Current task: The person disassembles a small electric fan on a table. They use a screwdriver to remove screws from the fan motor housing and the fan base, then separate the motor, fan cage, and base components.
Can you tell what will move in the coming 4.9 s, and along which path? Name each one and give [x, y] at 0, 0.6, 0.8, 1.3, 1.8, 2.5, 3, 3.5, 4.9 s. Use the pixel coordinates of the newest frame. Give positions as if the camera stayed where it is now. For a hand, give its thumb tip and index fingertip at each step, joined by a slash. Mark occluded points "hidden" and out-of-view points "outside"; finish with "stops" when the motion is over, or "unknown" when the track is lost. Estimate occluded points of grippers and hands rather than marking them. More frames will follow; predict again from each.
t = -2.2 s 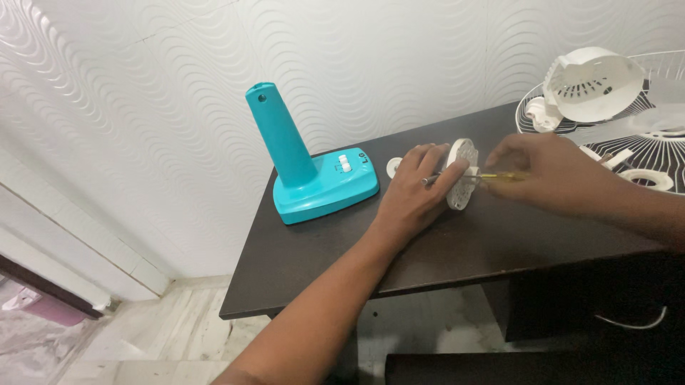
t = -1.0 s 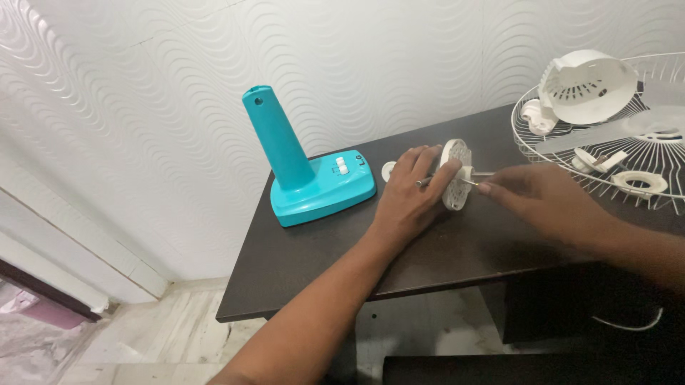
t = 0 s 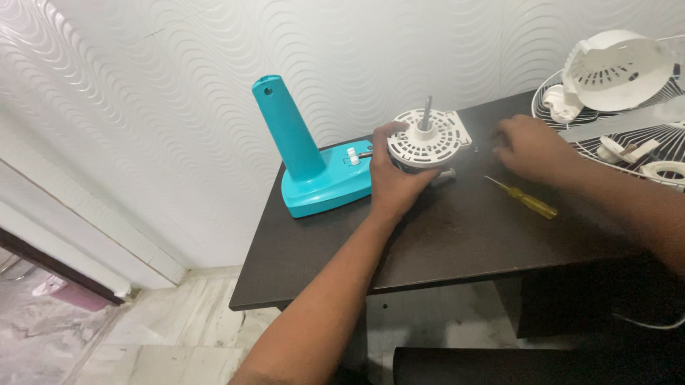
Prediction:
small metal screw: hidden [478, 146] [482, 141] [478, 136] [470, 116] [452, 131] stops
right hand: [497, 151]/[498, 139] [482, 148]/[490, 144] [486, 144]/[490, 138] [484, 141]/[483, 135] [479, 121]/[476, 115] [459, 136]/[462, 124] [456, 139]/[459, 132] [460, 139]/[463, 129] [456, 141]/[467, 121]

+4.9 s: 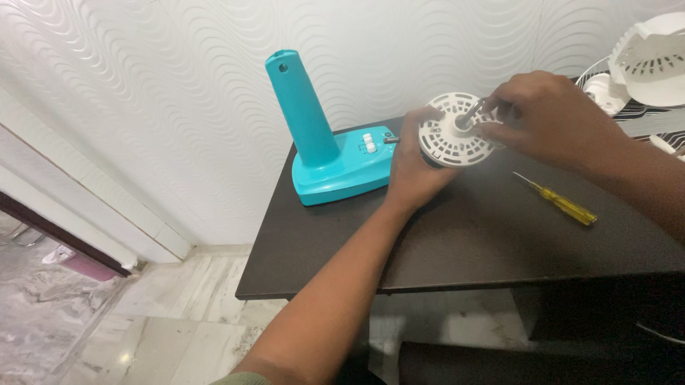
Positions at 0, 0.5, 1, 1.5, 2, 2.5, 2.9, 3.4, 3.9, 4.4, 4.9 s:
yellow-handled screwdriver: [560, 201] [554, 180] [529, 87] [512, 89] [511, 93] [513, 98] [515, 100] [512, 105] [514, 103] [509, 106] [504, 105]
right hand: [481, 134]/[495, 112] [565, 195]/[582, 184] [546, 89]/[545, 81] [525, 95]/[517, 84] [524, 98]/[518, 87] [521, 110]/[518, 84] [528, 116]/[523, 79] [522, 115]/[521, 91] [509, 117]/[515, 93] [513, 117]/[523, 92] [509, 118]/[527, 98]

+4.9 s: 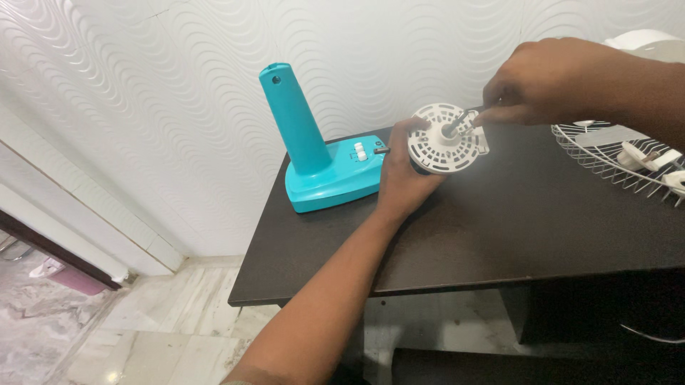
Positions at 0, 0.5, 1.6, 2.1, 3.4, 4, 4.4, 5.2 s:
fan motor with white vented plate: [444, 140] [445, 140] [446, 139] [445, 139] [444, 139] [446, 141] [450, 145] [457, 151]
yellow-handled screwdriver: [488, 110] [481, 120] [492, 119] [492, 120] [487, 115] [500, 120] [505, 139] [504, 155]
left hand: [453, 167]/[423, 125] [453, 166]/[422, 123] [456, 166]/[424, 123] [456, 166]/[425, 123] [453, 166]/[424, 123] [457, 168]/[428, 126] [460, 172]/[440, 129] [463, 177]/[449, 135]
right hand: [494, 122]/[511, 104] [496, 122]/[518, 110] [493, 136]/[495, 113] [490, 137]/[489, 111] [491, 122]/[491, 115] [497, 127]/[510, 126] [498, 154]/[510, 147] [508, 168]/[518, 163]

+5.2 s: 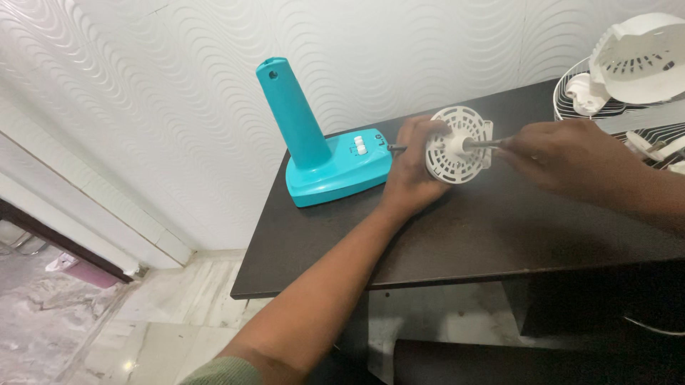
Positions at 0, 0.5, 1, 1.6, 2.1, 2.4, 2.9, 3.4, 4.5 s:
fan motor with white vented plate: [455, 145] [450, 145] [448, 139] [438, 130] [438, 131] [439, 132] [443, 133] [440, 133] [433, 125]
yellow-handled screwdriver: [503, 149] [500, 145] [506, 122] [492, 94] [486, 90] [487, 91] [476, 107] [470, 103] [504, 156]
left hand: [461, 172]/[446, 129] [459, 170]/[439, 128] [461, 170]/[431, 122] [454, 157]/[415, 114] [455, 157]/[415, 115] [459, 160]/[418, 114] [466, 166]/[422, 116] [463, 162]/[419, 117] [458, 150]/[410, 112]
right hand: [507, 162]/[518, 157] [498, 148]/[507, 152] [514, 139]/[503, 120] [514, 102]/[496, 94] [516, 93]/[492, 88] [510, 98]/[491, 91] [505, 99]/[471, 104] [520, 74]/[490, 84] [502, 166]/[511, 153]

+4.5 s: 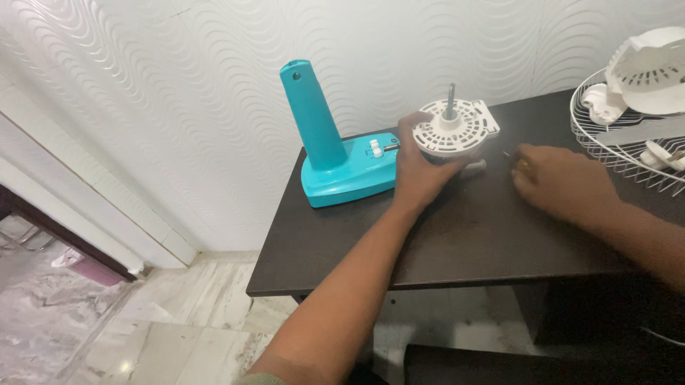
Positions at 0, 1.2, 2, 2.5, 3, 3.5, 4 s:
fan motor with white vented plate: [451, 132] [469, 135] [478, 136] [492, 139] [500, 138] [502, 150] [496, 143]
yellow-handled screwdriver: [521, 165] [525, 184] stops
left hand: [474, 157]/[428, 118] [433, 129]/[432, 120] [434, 129]/[463, 136] [433, 127]/[472, 139] [479, 148]/[419, 131] [482, 187]/[497, 118] [475, 177]/[484, 118]
right hand: [515, 176]/[525, 163] [500, 182]/[513, 136] [517, 176]/[499, 154] [491, 186]/[513, 162] [495, 171]/[511, 158] [492, 173]/[508, 163] [486, 182]/[510, 182]

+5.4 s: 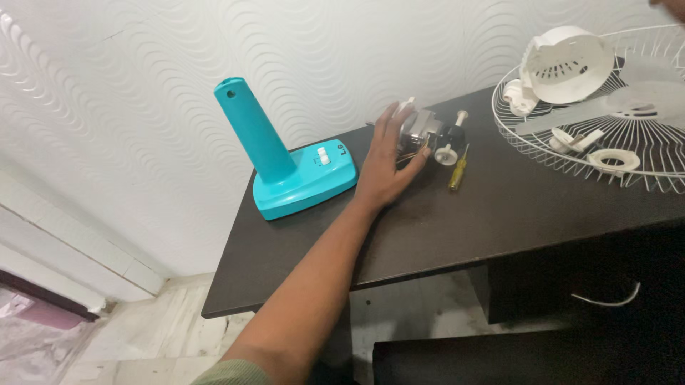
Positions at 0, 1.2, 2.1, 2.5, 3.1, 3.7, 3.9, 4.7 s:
fan motor with white vented plate: [428, 132] [406, 136] [410, 143] [410, 143] [415, 132] [410, 139] [408, 139] [398, 121]
white plastic motor cover: [568, 66] [430, 60] [391, 104] [566, 76] [574, 68] [562, 65] stops
left hand: [427, 152]/[411, 106] [369, 114]/[379, 107] [354, 118]/[358, 110] [409, 128]/[386, 108] [410, 143]/[394, 124] [402, 134]/[393, 135] [407, 135]/[393, 135] [382, 111]/[381, 106]
right hand: [585, 42]/[585, 20] [457, 85]/[460, 43] [419, 168]/[462, 69] [598, 87]/[634, 47] [588, 95]/[612, 81] [533, 145]/[556, 129] [521, 124]/[535, 110] [433, 129]/[446, 95]

